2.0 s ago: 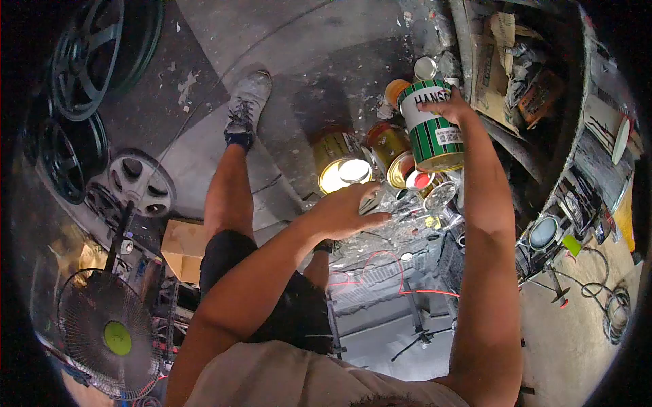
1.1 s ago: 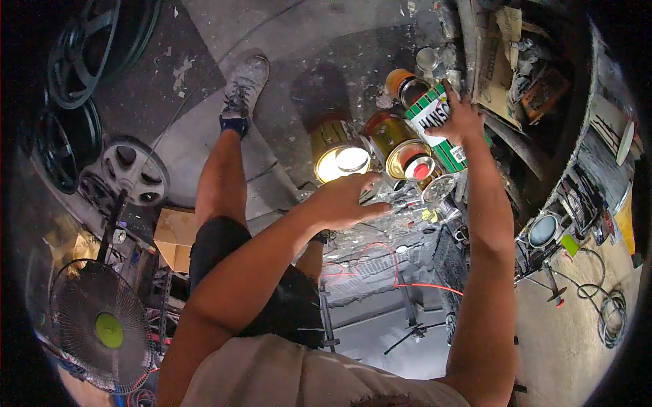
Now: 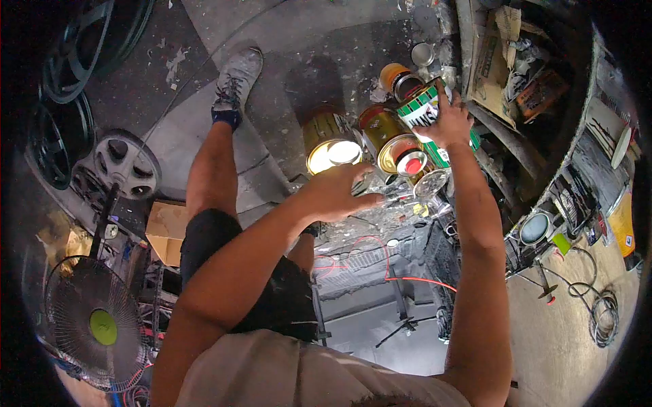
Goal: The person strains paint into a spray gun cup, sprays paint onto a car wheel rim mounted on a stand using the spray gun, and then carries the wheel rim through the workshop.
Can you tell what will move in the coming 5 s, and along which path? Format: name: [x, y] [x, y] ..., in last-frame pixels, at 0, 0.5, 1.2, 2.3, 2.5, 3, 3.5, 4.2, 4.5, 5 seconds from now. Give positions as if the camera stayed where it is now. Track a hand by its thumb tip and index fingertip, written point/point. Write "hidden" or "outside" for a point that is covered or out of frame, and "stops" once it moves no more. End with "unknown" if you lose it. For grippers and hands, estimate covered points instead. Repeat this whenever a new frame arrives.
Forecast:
left hand: [377, 202]/[369, 169] [373, 201]/[364, 165] [354, 193]/[347, 165] [359, 193]/[350, 164] stops

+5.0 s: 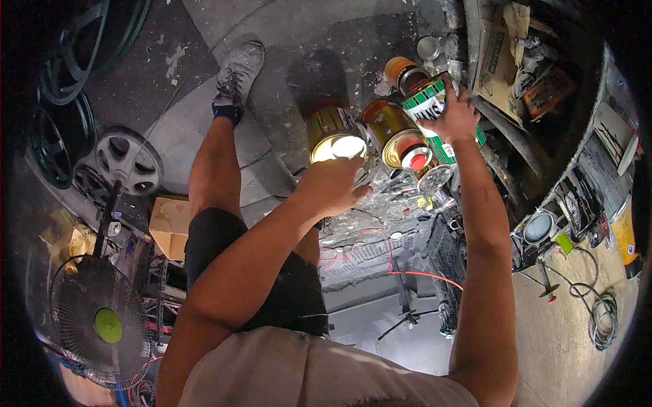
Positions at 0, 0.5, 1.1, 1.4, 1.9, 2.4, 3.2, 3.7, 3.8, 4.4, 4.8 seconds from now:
green striped paint can: [443, 118] [443, 118] [443, 118] [442, 119] [443, 119] [443, 119] [446, 117] [451, 123] [453, 123] [458, 122] [462, 121]

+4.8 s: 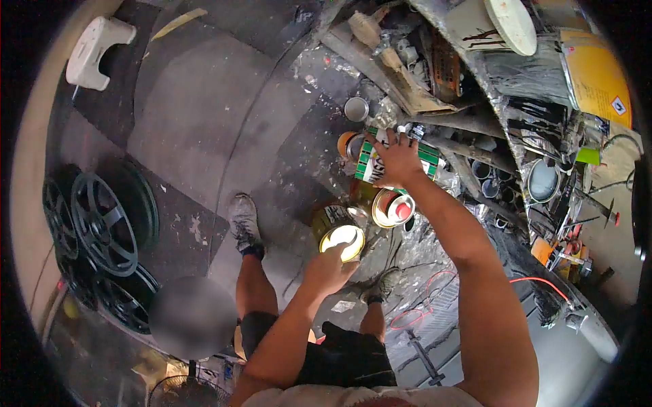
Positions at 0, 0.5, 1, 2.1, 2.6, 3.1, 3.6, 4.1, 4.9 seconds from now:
green striped paint can: [396, 161] [392, 161] [388, 167] [387, 167] [387, 165] [383, 167] [381, 171] [395, 176] [399, 176]
left hand: [356, 263]/[345, 244] [352, 267]/[340, 249] [345, 265]/[333, 246] [348, 261]/[336, 244] [348, 264]/[336, 245] [346, 265]/[333, 245] [342, 267]/[328, 250] stops

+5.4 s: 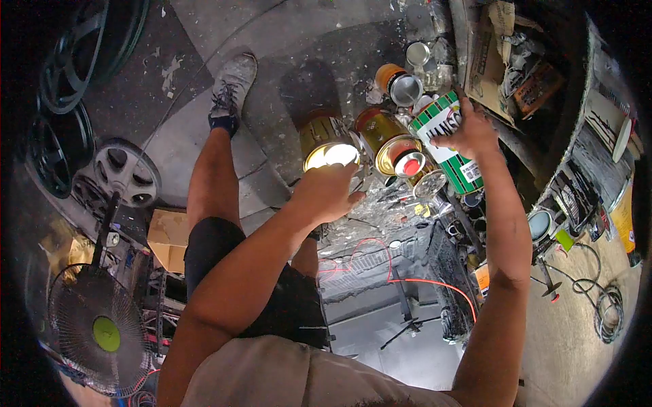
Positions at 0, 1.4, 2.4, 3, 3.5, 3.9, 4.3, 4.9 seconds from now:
green striped paint can: [454, 141] [452, 141] [455, 149] [454, 145] [455, 142] [462, 156] [467, 171] [481, 206]
left hand: [360, 197]/[352, 166] [355, 199]/[348, 170] [358, 198]/[350, 168] [357, 199]/[350, 169] [357, 200]/[349, 171] [355, 202]/[347, 174] [353, 207]/[346, 178] [352, 212]/[347, 184]
right hand: [440, 145]/[462, 87] [438, 146]/[459, 88] [449, 128]/[465, 110] [457, 122]/[464, 110] [454, 119]/[465, 106] [464, 133]/[476, 116] [473, 151]/[484, 128] [489, 189]/[509, 157]

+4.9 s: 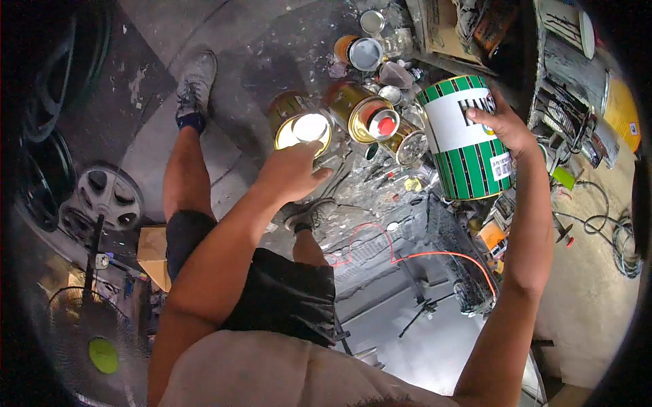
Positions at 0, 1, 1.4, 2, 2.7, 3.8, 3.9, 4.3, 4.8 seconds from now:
green striped paint can: [467, 137] [458, 125] [456, 122] [454, 113] [448, 112] [445, 109] [444, 109] [442, 104] [437, 107]
right hand: [468, 110]/[481, 84] [452, 101]/[468, 71] [449, 100]/[465, 69] [449, 90]/[454, 62] [441, 89]/[444, 64] [439, 87]/[440, 60] [439, 87]/[441, 61] [434, 83]/[435, 59] [427, 87]/[440, 54]

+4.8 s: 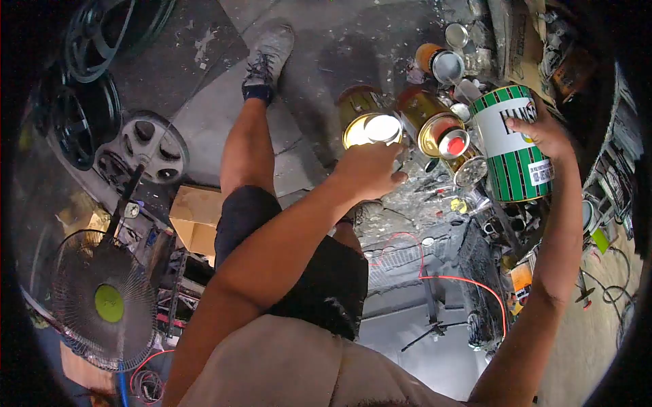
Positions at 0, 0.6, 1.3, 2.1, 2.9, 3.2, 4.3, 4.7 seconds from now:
green striped paint can: [512, 143] [515, 140] [509, 125] [514, 127] [516, 126] [516, 125] stops
left hand: [403, 178]/[395, 148] [404, 180]/[394, 150] [402, 184]/[395, 155] [394, 177]/[388, 150] [387, 183]/[380, 157] [390, 184]/[383, 156] [393, 186]/[387, 160] unknown
right hand: [510, 122]/[524, 90] [513, 119]/[530, 91] [507, 105]/[514, 77] [507, 104]/[520, 77] [507, 103]/[519, 73] [508, 100]/[518, 74] [508, 98]/[520, 70] [506, 99]/[519, 68]

